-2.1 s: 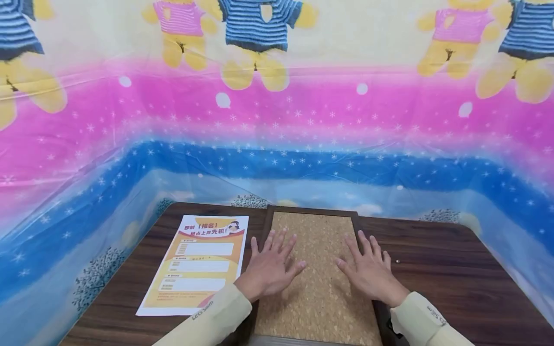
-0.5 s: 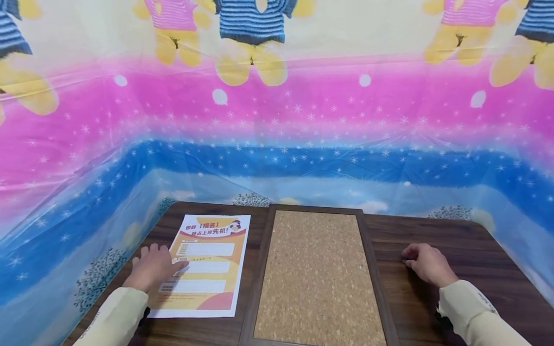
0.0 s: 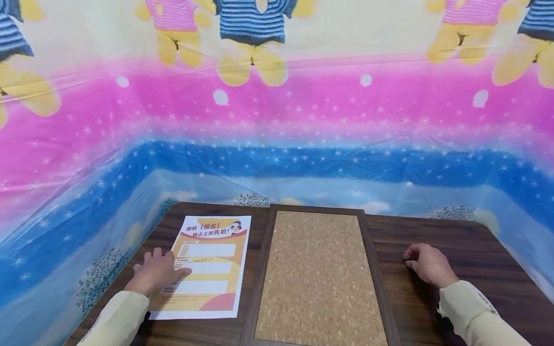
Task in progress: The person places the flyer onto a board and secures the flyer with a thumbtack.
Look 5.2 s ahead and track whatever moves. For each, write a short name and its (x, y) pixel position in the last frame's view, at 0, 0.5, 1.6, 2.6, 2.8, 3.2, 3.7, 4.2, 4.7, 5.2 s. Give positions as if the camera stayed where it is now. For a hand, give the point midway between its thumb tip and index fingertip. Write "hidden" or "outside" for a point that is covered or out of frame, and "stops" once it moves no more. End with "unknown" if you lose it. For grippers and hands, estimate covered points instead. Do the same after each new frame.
orange and white printed flyer: (206, 263) (206, 264) (204, 263) (204, 261) (200, 255) (204, 248) (244, 243) (267, 256) (290, 270) (310, 274)
small metal thumbtack: (405, 262) (406, 262) (407, 262) (407, 261) (407, 260) (408, 258) (405, 254) (405, 253) (399, 250) (395, 249)
left hand: (181, 260) (183, 260) (181, 265) (170, 247) (167, 244) (164, 233) (204, 227) (232, 235) (249, 245) (270, 256)
right hand: (395, 258) (395, 257) (396, 257) (396, 257) (397, 255) (396, 253) (394, 248) (394, 247) (390, 245) (386, 245)

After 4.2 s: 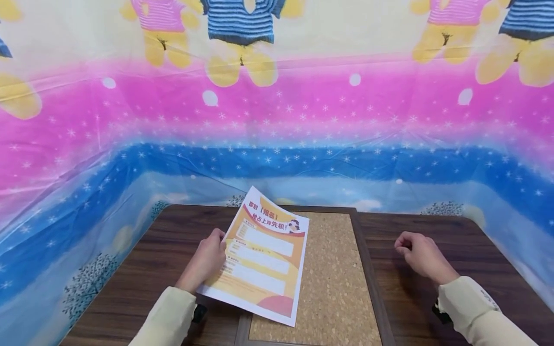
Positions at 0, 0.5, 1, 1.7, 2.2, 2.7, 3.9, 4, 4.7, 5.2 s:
orange and white printed flyer: (261, 257) (284, 270) (304, 274) (310, 273) (313, 268) stops
small metal thumbtack: (396, 249) (391, 246) (387, 245) (372, 240) (345, 219) (322, 216) (309, 218) stops
left hand: (224, 237) (242, 247) (263, 257) (276, 266) (278, 262) stops
right hand: (386, 244) (381, 242) (378, 242) (365, 236) (337, 219) (314, 214) (302, 215) stops

